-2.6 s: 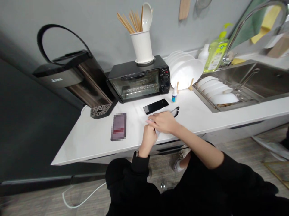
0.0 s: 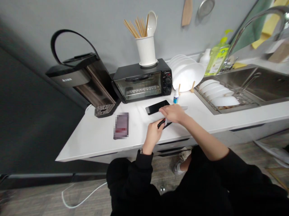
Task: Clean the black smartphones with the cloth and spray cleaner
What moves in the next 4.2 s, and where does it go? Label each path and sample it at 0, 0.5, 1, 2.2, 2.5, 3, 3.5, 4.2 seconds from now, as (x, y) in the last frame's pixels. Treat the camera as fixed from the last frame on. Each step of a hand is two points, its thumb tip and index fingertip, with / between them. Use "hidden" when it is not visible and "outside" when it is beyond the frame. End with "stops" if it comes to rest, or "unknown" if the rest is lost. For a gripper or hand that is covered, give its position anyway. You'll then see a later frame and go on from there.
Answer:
black phone case: (170, 119) (166, 121) (168, 120) (168, 122) (163, 125) (168, 123) stops
white cleaning cloth: (166, 119) (160, 116) (169, 111) (175, 112) (173, 118) (173, 110) (162, 124) (173, 115)
left hand: (163, 123)/(166, 122) (162, 125)/(166, 124) (163, 123)/(165, 121) (160, 127)/(162, 124) (155, 126)/(157, 123) (163, 132)/(163, 127) (159, 134)/(155, 116) (164, 135)/(157, 116)
right hand: (158, 110)/(160, 114) (155, 112)/(155, 111) (163, 117)/(162, 119) (181, 102)/(173, 102) (171, 111)/(174, 120) (175, 113)/(170, 111) (160, 137)/(154, 128) (166, 130)/(167, 118)

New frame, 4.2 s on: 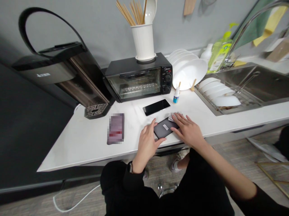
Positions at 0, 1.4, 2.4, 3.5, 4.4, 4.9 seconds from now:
black phone case: (168, 125) (172, 124) (173, 124) (171, 124) (171, 125) (170, 117)
white cleaning cloth: (175, 118) (175, 120) (172, 123) (173, 121) (164, 127) (168, 121)
left hand: (164, 139)/(157, 119) (165, 135)/(159, 117) (165, 136)/(159, 118) (164, 136)/(157, 118) (164, 136)/(161, 119) (152, 114)/(149, 107)
right hand: (167, 134)/(167, 120) (164, 138)/(163, 123) (165, 138)/(166, 122) (167, 131)/(167, 118) (168, 132)/(161, 126) (172, 121)/(167, 120)

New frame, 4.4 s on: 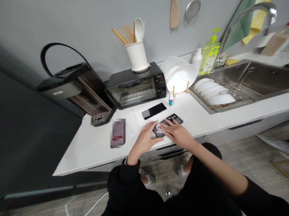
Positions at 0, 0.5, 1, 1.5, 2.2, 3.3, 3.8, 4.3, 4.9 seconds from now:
black phone case: (168, 125) (166, 118) (162, 121) (161, 112) (158, 111) stops
black smartphone with gray back: (154, 111) (156, 109) (154, 113) (147, 117) (164, 128) (162, 128) stops
white cleaning cloth: (161, 127) (165, 121) (161, 127) (163, 116) (177, 118) (155, 131) (155, 132) (154, 133) (170, 121)
left hand: (162, 136)/(159, 120) (151, 117)/(148, 110) (147, 120)/(148, 115) (142, 125)/(141, 123) (160, 142)/(157, 127) (160, 140)/(152, 123) (159, 140)/(151, 122) (157, 139)/(150, 122) (160, 140)/(151, 122)
right hand: (166, 132)/(158, 127) (168, 121)/(164, 121) (164, 126)/(161, 125) (164, 115)/(159, 116) (176, 117)/(175, 115) (157, 152)/(154, 135) (157, 152)/(153, 136) (156, 152)/(152, 139) (167, 131)/(166, 122)

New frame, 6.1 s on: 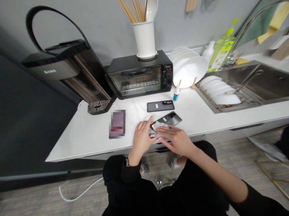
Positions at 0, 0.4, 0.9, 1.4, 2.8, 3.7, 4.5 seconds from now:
white cleaning cloth: (160, 128) (164, 126) (177, 116) (167, 124) (167, 119) (165, 122) (165, 132)
left hand: (159, 133)/(153, 115) (159, 134)/(154, 115) (161, 135)/(154, 115) (161, 135)/(155, 115) (160, 135)/(152, 114) (161, 134)/(152, 114) (159, 133)/(157, 120)
right hand: (162, 136)/(157, 129) (164, 132)/(160, 127) (168, 126)/(167, 116) (163, 137)/(162, 121) (158, 134)/(158, 121) (161, 131)/(158, 120) (165, 141)/(163, 125)

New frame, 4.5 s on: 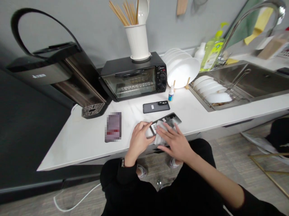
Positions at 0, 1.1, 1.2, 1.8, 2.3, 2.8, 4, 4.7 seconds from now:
white cleaning cloth: (161, 133) (162, 132) (175, 118) (159, 135) (167, 136) (165, 121) (156, 131) (167, 129)
left hand: (156, 135)/(154, 122) (156, 138)/(154, 125) (156, 139)/(154, 125) (156, 138)/(154, 125) (160, 143)/(155, 127) (155, 131)/(154, 131) (159, 137)/(154, 126) (161, 139)/(154, 126)
right hand: (162, 142)/(160, 126) (162, 140)/(158, 126) (164, 133)/(164, 120) (160, 143)/(158, 126) (171, 142)/(162, 132) (170, 120)/(160, 118) (157, 151)/(155, 128) (165, 141)/(162, 126)

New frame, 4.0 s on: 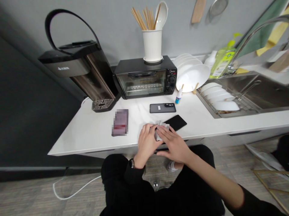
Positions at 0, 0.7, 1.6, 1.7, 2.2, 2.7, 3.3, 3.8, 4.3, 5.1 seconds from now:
black smartphone with gray back: (171, 127) (170, 126) (170, 126) (170, 126) (171, 126) (170, 127) (165, 123) (167, 125) stops
white cleaning cloth: (161, 130) (172, 129) (178, 128) (179, 127) (170, 128) (169, 129) (163, 126) (174, 118) (150, 131) (173, 121)
left hand: (163, 137)/(159, 125) (165, 139)/(159, 125) (164, 138)/(159, 125) (164, 138)/(160, 126) (162, 137)/(159, 125) (166, 140)/(159, 123) (158, 135)/(156, 123) (157, 134)/(158, 127) stops
right hand: (161, 150)/(160, 128) (169, 141)/(167, 126) (170, 143)/(170, 126) (170, 141)/(172, 124) (163, 141)/(163, 125) (167, 139)/(167, 124) (159, 144)/(162, 123) (162, 134)/(170, 114) (154, 140)/(156, 122) (159, 135)/(166, 116)

